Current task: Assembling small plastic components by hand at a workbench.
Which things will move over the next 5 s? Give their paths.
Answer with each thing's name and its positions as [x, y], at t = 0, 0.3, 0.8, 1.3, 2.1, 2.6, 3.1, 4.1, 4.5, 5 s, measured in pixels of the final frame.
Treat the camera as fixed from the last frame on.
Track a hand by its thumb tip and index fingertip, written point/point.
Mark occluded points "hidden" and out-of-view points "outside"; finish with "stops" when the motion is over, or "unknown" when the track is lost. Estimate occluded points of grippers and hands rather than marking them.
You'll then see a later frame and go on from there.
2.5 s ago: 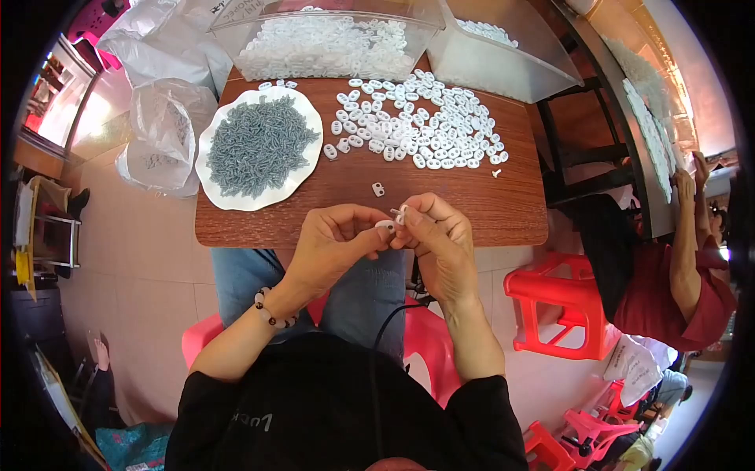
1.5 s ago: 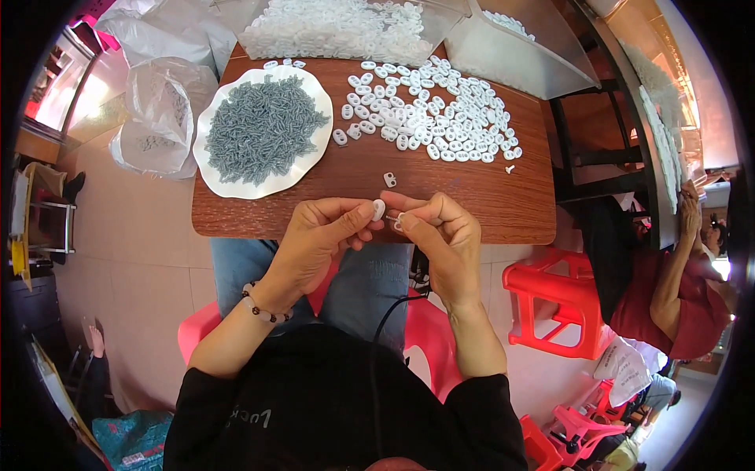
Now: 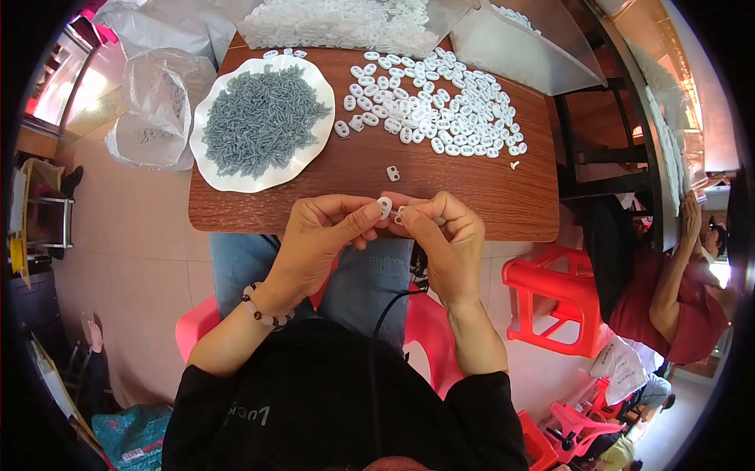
white oval plastic cord-lock shell: [385, 207] [385, 207] [383, 206] [382, 206] [380, 211] [383, 220] [389, 237] stops
white two-hole plastic plunger: [400, 215] [401, 215] [401, 214] [400, 215] [394, 220] [392, 226] [399, 243] [392, 245] stops
left hand: [373, 209]/[384, 208] [374, 208]/[385, 207] [371, 207]/[385, 207] [368, 205]/[383, 208] [375, 215]/[382, 210] [372, 223]/[382, 221] [377, 237]/[388, 240] [375, 245]/[385, 250] stops
right hand: [411, 211]/[408, 216] [413, 211]/[410, 217] [411, 211]/[411, 217] [412, 211]/[410, 219] [404, 217]/[404, 223] [402, 224]/[396, 218] [406, 247]/[365, 215] [396, 254]/[364, 229] [397, 251]/[365, 229] [394, 247]/[365, 230]

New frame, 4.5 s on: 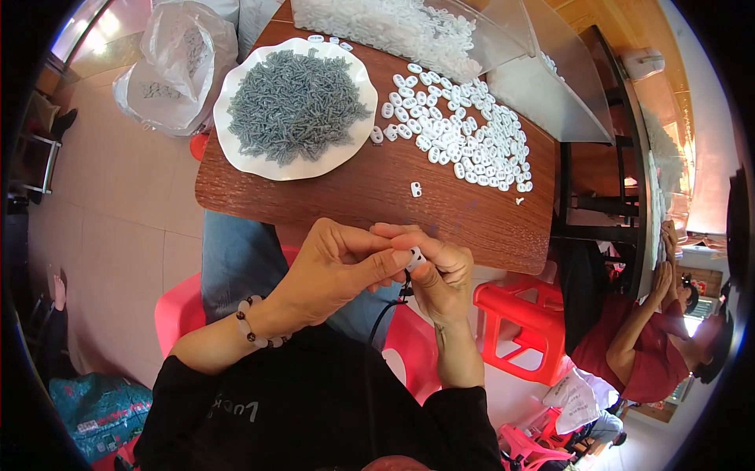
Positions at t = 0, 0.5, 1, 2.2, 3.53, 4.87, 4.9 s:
white oval plastic cord-lock shell: [414, 256] [413, 254] [409, 247] [421, 218] [417, 209] [411, 211] [410, 210]
left hand: [406, 255]/[408, 265] [403, 256]/[408, 265] [400, 254]/[403, 265] [410, 218]/[420, 221] [410, 218]/[419, 220] [406, 225]/[415, 232] [407, 225]/[415, 232]
right hand: [424, 268]/[391, 240] [422, 263]/[391, 241] [411, 257]/[388, 237] [442, 214]/[404, 190] [442, 202]/[404, 188] [434, 197]/[394, 199] [433, 197]/[394, 200]

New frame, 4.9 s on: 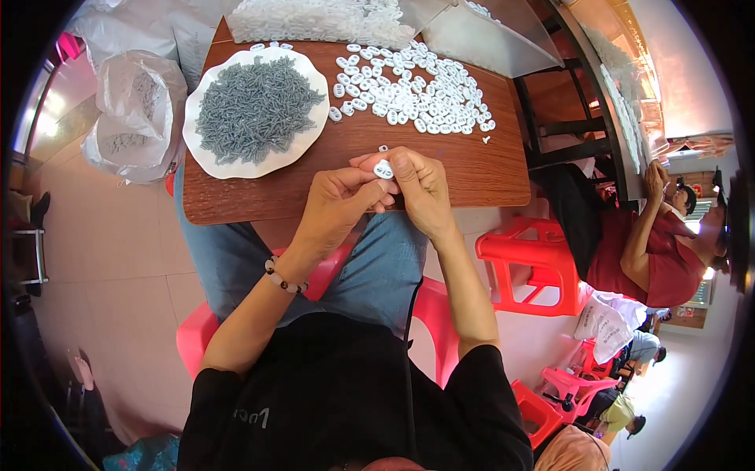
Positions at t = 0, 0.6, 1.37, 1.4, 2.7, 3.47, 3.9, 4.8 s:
white oval plastic cord-lock shell: [383, 171] [485, 75] hidden hidden hidden hidden hidden hidden
left hand: [384, 186]/[394, 190] [381, 185]/[392, 176] [382, 182]/[395, 179] [382, 181]/[396, 179] [383, 169]/[397, 172] [386, 182]/[395, 198] [389, 180]/[395, 198] [253, 117]/[245, 99]
right hand: [399, 151]/[366, 166] [511, 62]/[469, 70] [478, 61]/[474, 58] [471, 69]/[468, 66] [429, 111]/[421, 106] [399, 190]/[391, 181] [394, 188]/[388, 179] [408, 178]/[404, 182]

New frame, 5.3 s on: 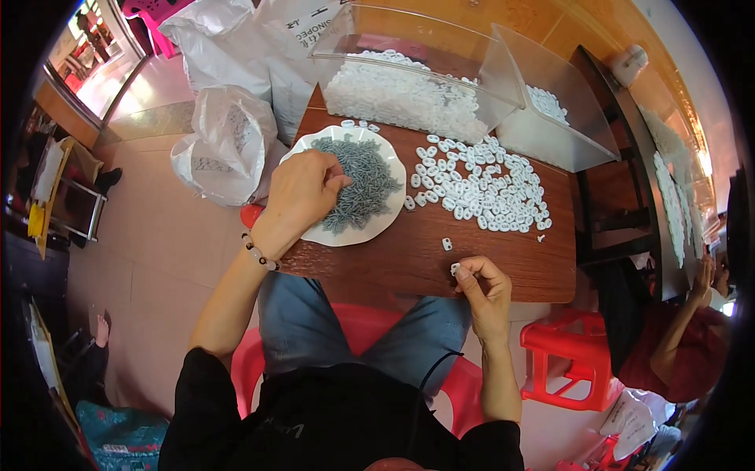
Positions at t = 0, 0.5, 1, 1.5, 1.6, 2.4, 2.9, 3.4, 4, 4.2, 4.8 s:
white two-hole plastic plunger: [455, 270] [462, 266] [459, 258] [459, 258] [459, 258] [474, 264] [467, 262] [468, 262] [462, 264] stops
left hand: [345, 180]/[332, 181] [348, 171]/[342, 177] [354, 172]/[354, 180] [351, 172]/[345, 184] [366, 181]/[359, 193] [460, 256]/[458, 267] [457, 253]/[460, 264] [458, 255]/[458, 264] [457, 257]/[456, 266] [454, 258]/[451, 266] [449, 250]/[453, 263]

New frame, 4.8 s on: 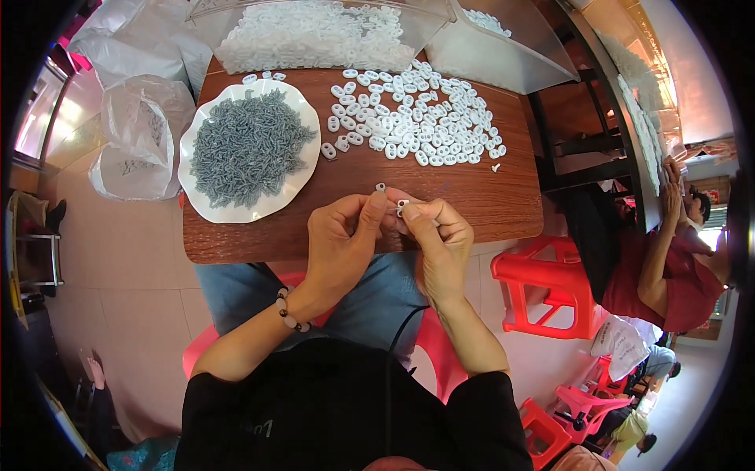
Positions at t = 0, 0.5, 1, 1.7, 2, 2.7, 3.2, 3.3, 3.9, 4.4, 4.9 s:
white two-hole plastic plunger: [402, 208] [403, 209] [399, 208] [424, 202] [451, 193] [463, 190] [456, 192] [454, 195] [431, 210] [420, 223] [412, 228]
small gray metal spring: hidden hidden hidden [413, 202] [441, 190] [453, 188] hidden hidden hidden [408, 224] [400, 228]
white oval plastic cord-lock shell: hidden hidden hidden hidden hidden [398, 141] [393, 152] [397, 167] [406, 223] [388, 226] [388, 225]
left hand: [383, 199]/[393, 213] [389, 210]/[397, 214] [390, 206]/[392, 210] [380, 209]/[385, 207] [377, 204]/[373, 179] [393, 149]/[396, 138] [385, 149]/[395, 146] [391, 165]/[400, 158] [401, 226]/[407, 216] [378, 226]/[390, 215] [377, 225]/[389, 214]
right hand: [413, 211]/[406, 214] [415, 210]/[407, 215] [408, 211]/[401, 215] [436, 205]/[429, 201] [460, 200]/[455, 194] [472, 196]/[467, 190] [464, 196]/[457, 192] [464, 197]/[457, 194] [442, 212]/[435, 208] [429, 224]/[424, 225] [421, 231]/[423, 241]

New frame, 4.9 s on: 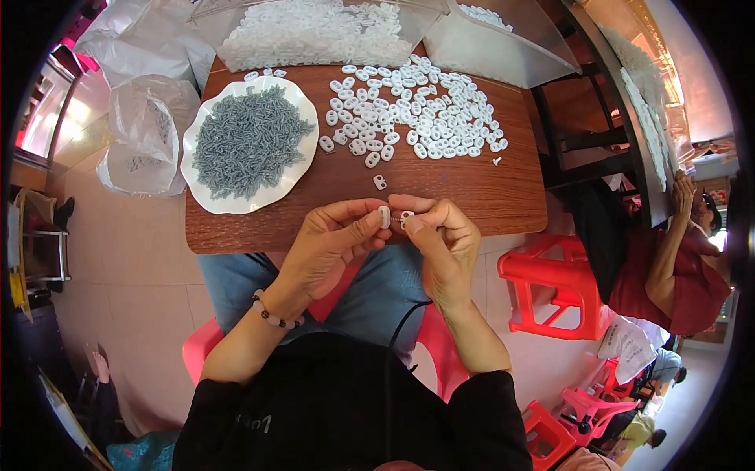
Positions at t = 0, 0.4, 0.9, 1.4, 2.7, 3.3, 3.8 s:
white two-hole plastic plunger: [407, 219] [406, 218] [406, 218] [404, 218] [398, 252] [406, 245] [401, 240]
white oval plastic cord-lock shell: [385, 217] [384, 216] [384, 216] [384, 216] [390, 244] [401, 235] [399, 230]
right hand: [416, 221]/[418, 232] [413, 221]/[413, 224] [414, 220]/[415, 228] [412, 220]/[416, 230] [398, 268]/[369, 217] [405, 254]/[381, 220] [395, 252]/[382, 205]

